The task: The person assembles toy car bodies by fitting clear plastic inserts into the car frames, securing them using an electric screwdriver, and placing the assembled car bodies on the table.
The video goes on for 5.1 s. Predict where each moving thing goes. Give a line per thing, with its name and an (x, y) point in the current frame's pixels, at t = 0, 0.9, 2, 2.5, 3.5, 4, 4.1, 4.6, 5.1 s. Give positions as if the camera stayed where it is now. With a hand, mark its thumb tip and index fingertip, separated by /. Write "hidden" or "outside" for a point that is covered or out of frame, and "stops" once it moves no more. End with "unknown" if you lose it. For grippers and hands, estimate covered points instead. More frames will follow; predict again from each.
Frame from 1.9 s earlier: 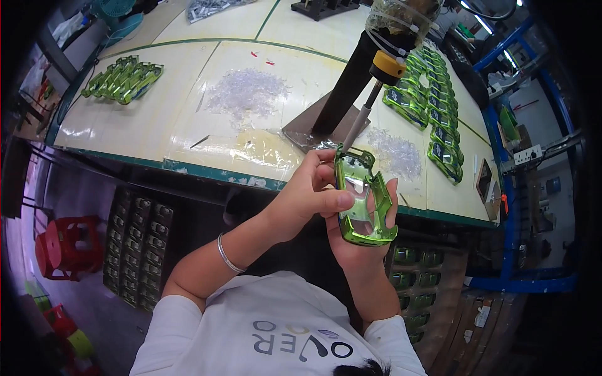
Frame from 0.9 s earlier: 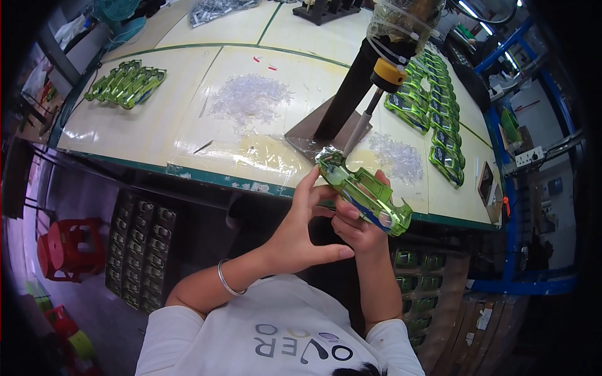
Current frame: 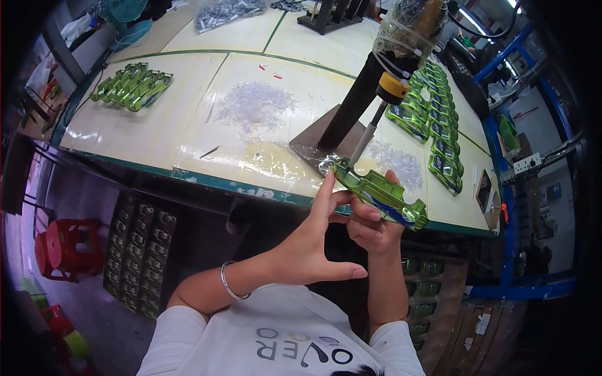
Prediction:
green toy car body: (378, 195) (429, 150) (412, 112) stops
green toy car body: (150, 92) (150, 92) (143, 87) (206, 160) (288, 247) (290, 246) stops
left hand: (362, 274)/(330, 171) (297, 253)/(302, 231) (166, 89)/(159, 82) (207, 174)/(209, 172) (231, 142)/(233, 137) (225, 140)/(222, 137) (225, 139)/(223, 136) (228, 147)/(228, 139) (230, 147)/(228, 146)
right hand: (391, 172)/(362, 177) (431, 150)/(427, 130) (411, 181)/(411, 167) (292, 251)/(289, 213) (297, 240)/(275, 227) unknown

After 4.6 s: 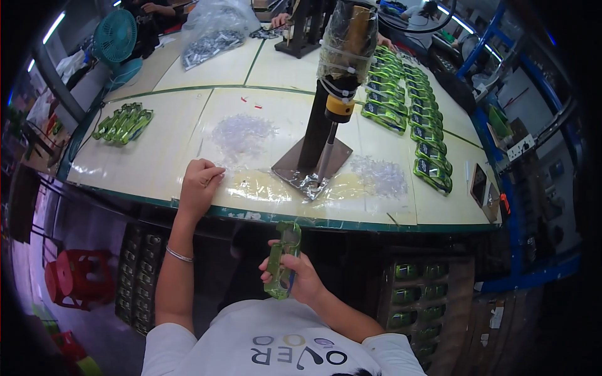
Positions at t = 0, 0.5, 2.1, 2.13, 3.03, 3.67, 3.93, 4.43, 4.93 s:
green toy car body: (284, 259) (284, 261) (294, 252) (294, 252) (299, 251) (293, 264) (295, 267) stops
left hand: (220, 176)/(219, 169) (222, 176)/(220, 175) (238, 220)/(243, 213) (244, 227)/(250, 216) (283, 268)/(294, 250) (266, 244)/(282, 243) (271, 249)/(287, 250) (274, 253)/(288, 253) (290, 257)/(301, 255)
right hand: (285, 257)/(271, 244) (286, 257)/(271, 245) (283, 276)/(295, 237) (283, 275)/(297, 235) (291, 271)/(308, 231) (326, 242)/(334, 228) (375, 195)/(376, 189) (367, 190)/(367, 184) (333, 243)/(331, 247)

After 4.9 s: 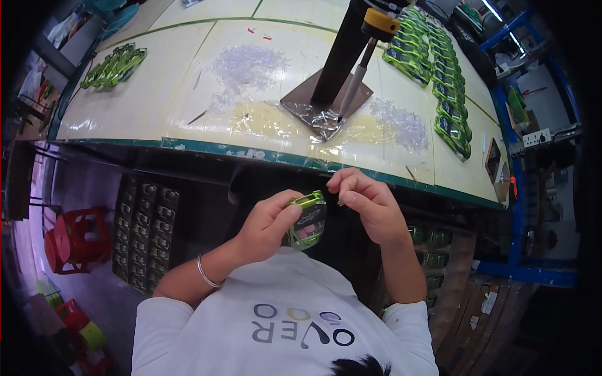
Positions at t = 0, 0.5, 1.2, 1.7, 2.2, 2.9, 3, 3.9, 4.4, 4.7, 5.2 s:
green toy car body: (307, 220) (304, 224) (305, 217) (312, 214) (334, 204) (359, 169) (357, 168) (361, 165) (370, 153) stops
left hand: (297, 206)/(309, 205) (301, 214)/(308, 215) (302, 205)/(314, 204) (315, 243)/(307, 184) (325, 238)/(322, 157) (353, 192)/(341, 118) (353, 190)/(341, 117) (362, 186)/(331, 127) (357, 217)/(320, 123) (357, 236)/(322, 125) (351, 237)/(318, 131)
right hand: (349, 194)/(346, 198) (334, 204)/(332, 209) (324, 205)/(329, 182) (295, 238)/(306, 218) (364, 181)/(337, 158) (388, 142)/(339, 128) (389, 144)/(339, 130) (391, 146)/(353, 133) (390, 132)/(348, 135) (392, 133)/(351, 133) (387, 137)/(347, 140)

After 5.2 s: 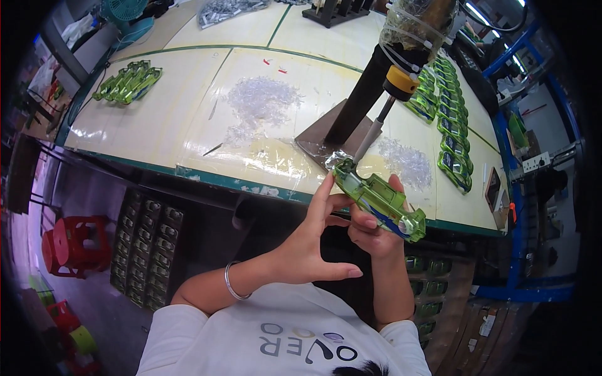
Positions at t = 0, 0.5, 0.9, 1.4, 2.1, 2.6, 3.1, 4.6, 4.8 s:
green toy car body: (376, 197) (420, 167) (416, 117) stops
green toy car body: (145, 85) (145, 85) (145, 85) (145, 86) (285, 242) (285, 251) (286, 257) (329, 309) (342, 299)
left hand: (357, 272)/(329, 172) (299, 251)/(302, 222) (283, 208)/(285, 193) (156, 92)/(151, 93) (237, 144)/(237, 143) (218, 111)/(213, 113) (210, 115)/(203, 117) (299, 311)/(316, 306) (312, 303)/(333, 300)
right hand: (392, 177)/(356, 182) (436, 154)/(419, 145) (416, 123)/(420, 107) (392, 201)/(395, 193) (281, 255)/(280, 214) (269, 269)/(281, 226) (268, 274)/(282, 231) (303, 308)/(337, 279) (315, 299)/(347, 268)

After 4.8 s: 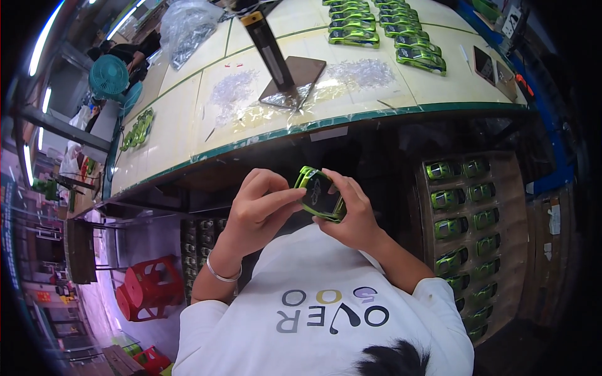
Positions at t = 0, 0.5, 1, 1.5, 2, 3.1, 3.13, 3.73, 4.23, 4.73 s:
green toy car body: (321, 194) (353, 166) (354, 179) (321, 210) (310, 209) (261, 155) (258, 156) (267, 163) (273, 170) (257, 154)
left hand: (297, 207)/(303, 191) (330, 192)/(335, 160) (317, 174)/(329, 169) (289, 199)/(304, 194) (281, 195)/(295, 190) (280, 165)/(297, 160) (280, 165)/(297, 160) (292, 173)/(304, 168) (299, 179)/(304, 177) (287, 166)/(295, 154)
right hand: (320, 218)/(325, 170) (338, 205)/(342, 165) (354, 171)/(359, 146) (371, 88)/(372, 89) (380, 83)/(379, 79) (382, 100)/(378, 97) (371, 109)/(367, 105) (324, 159)/(319, 153) (325, 165)/(324, 160) (297, 193)/(302, 139)

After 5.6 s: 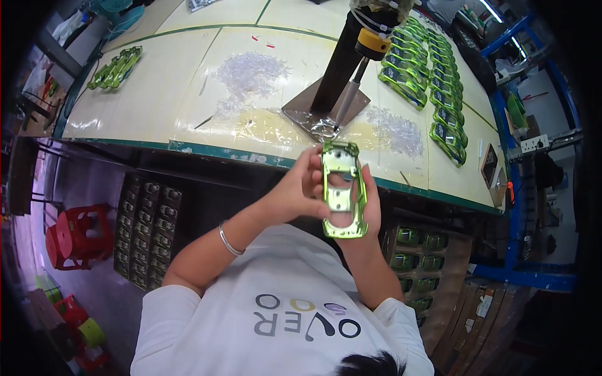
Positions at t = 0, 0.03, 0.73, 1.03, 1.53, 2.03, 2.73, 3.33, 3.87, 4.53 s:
green toy car body: (342, 190) (344, 184) (352, 170) (351, 168) (349, 165) (348, 165) (354, 159) (362, 159) (367, 159) (408, 139)
left hand: (331, 215)/(327, 149) (335, 208)/(327, 144) (341, 177)/(334, 126) (340, 175)/(335, 127) (337, 163)/(336, 127) (341, 165)/(330, 128) (321, 218)/(309, 126) (331, 228)/(314, 126) (340, 238)/(317, 132) (287, 229)/(293, 206)
right hand: (363, 167)/(325, 158) (364, 160)/(324, 151) (380, 147)/(337, 133) (380, 144)/(341, 131) (379, 147)/(343, 132) (373, 147)/(343, 137) (363, 135)/(341, 141) (368, 139)/(336, 133) (372, 136)/(339, 133) (427, 129)/(403, 119)

